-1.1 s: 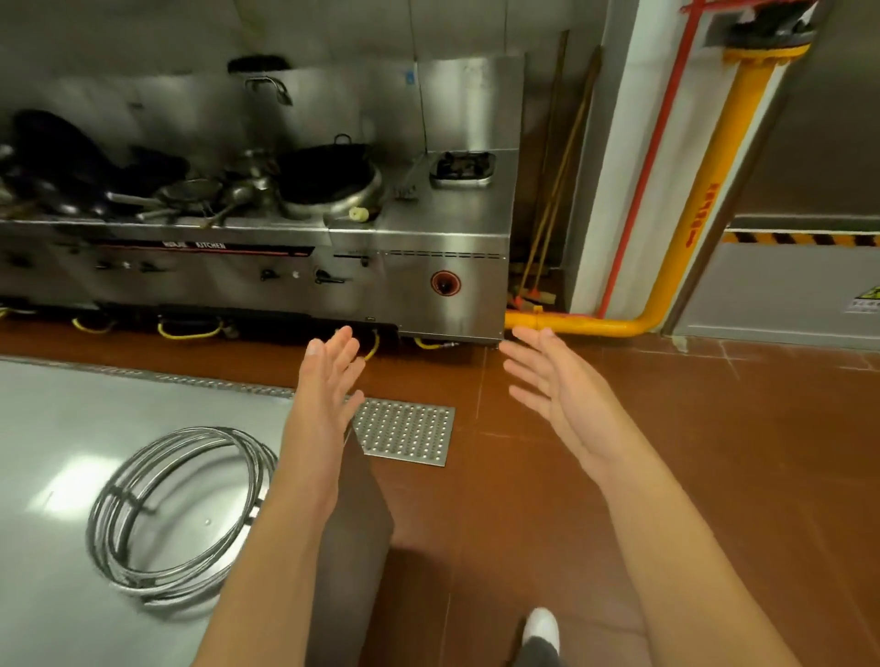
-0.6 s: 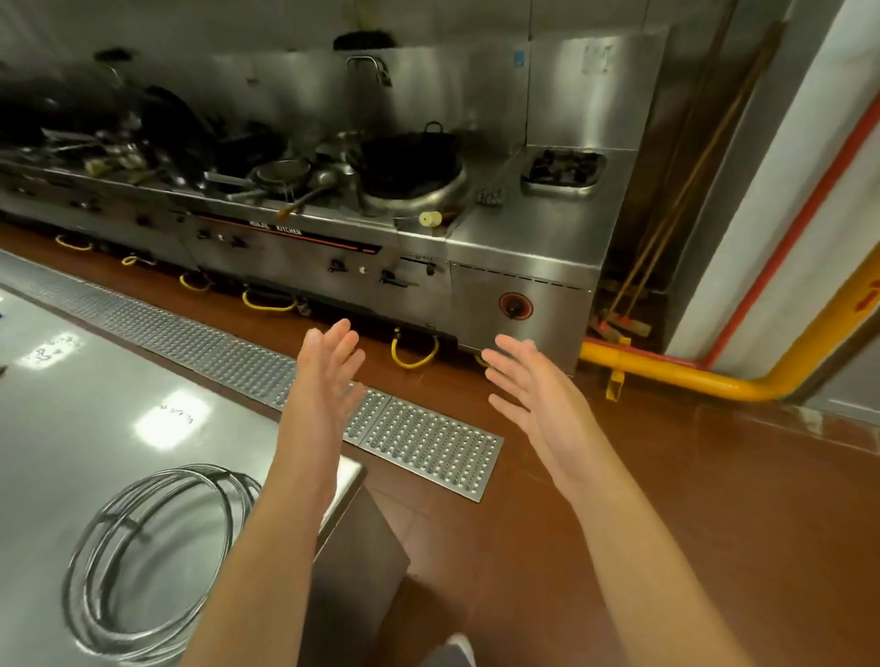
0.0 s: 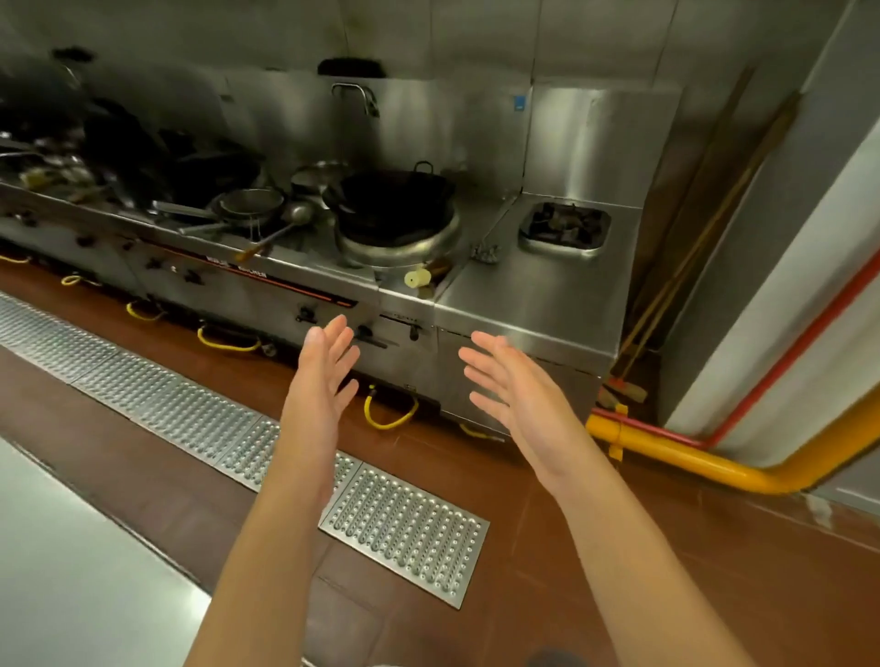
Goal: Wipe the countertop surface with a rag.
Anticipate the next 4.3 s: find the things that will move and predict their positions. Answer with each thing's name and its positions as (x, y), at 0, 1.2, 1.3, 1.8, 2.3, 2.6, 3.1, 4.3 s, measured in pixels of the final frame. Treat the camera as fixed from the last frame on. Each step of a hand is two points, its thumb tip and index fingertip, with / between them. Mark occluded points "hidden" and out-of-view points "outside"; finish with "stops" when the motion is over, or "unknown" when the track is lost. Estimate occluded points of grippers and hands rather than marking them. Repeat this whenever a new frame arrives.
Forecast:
left hand: (312, 327)/(345, 311) outside outside outside outside outside outside outside
right hand: (495, 334)/(473, 328) (43, 277)/(19, 295) (17, 266)/outside outside outside outside outside outside

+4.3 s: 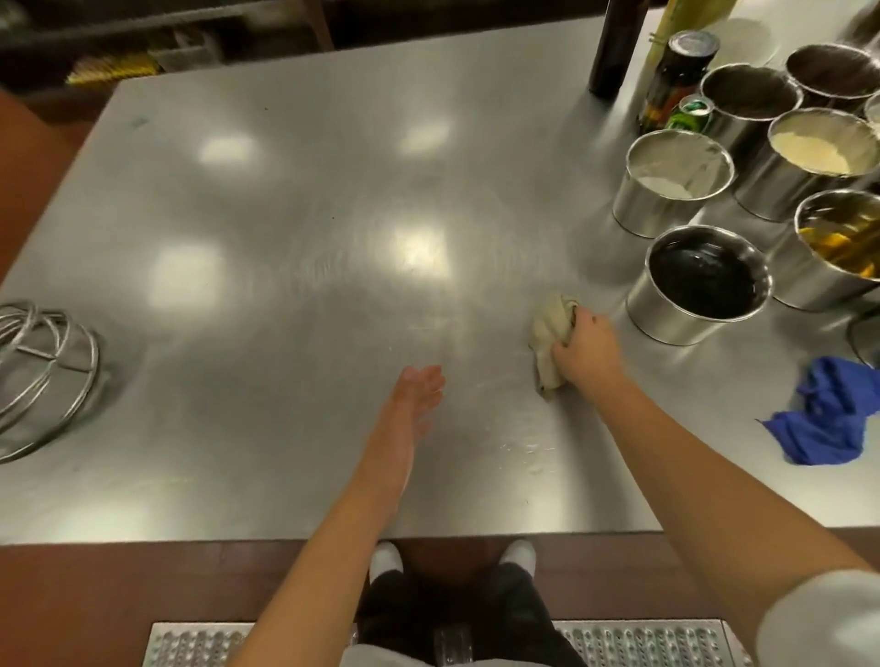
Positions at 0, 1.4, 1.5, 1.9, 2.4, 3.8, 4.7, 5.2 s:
beige rag: (553, 338) (211, 459) (209, 455) (367, 378) (178, 466) (602, 470) (469, 479) (693, 478)
left hand: (406, 371)/(436, 369) (86, 415)/(137, 400) (67, 417)/(119, 399) (94, 412)/(146, 394) outside/(62, 435) (360, 399)/(406, 398) (365, 397)/(410, 394) (487, 386)/(516, 384)
right hand: (555, 343)/(576, 317) (209, 463)/(216, 424) (209, 459)/(215, 422) (370, 382)/(386, 356) (176, 471)/(185, 439) (604, 480)/(633, 453) (477, 490)/(490, 451) (705, 491)/(727, 463)

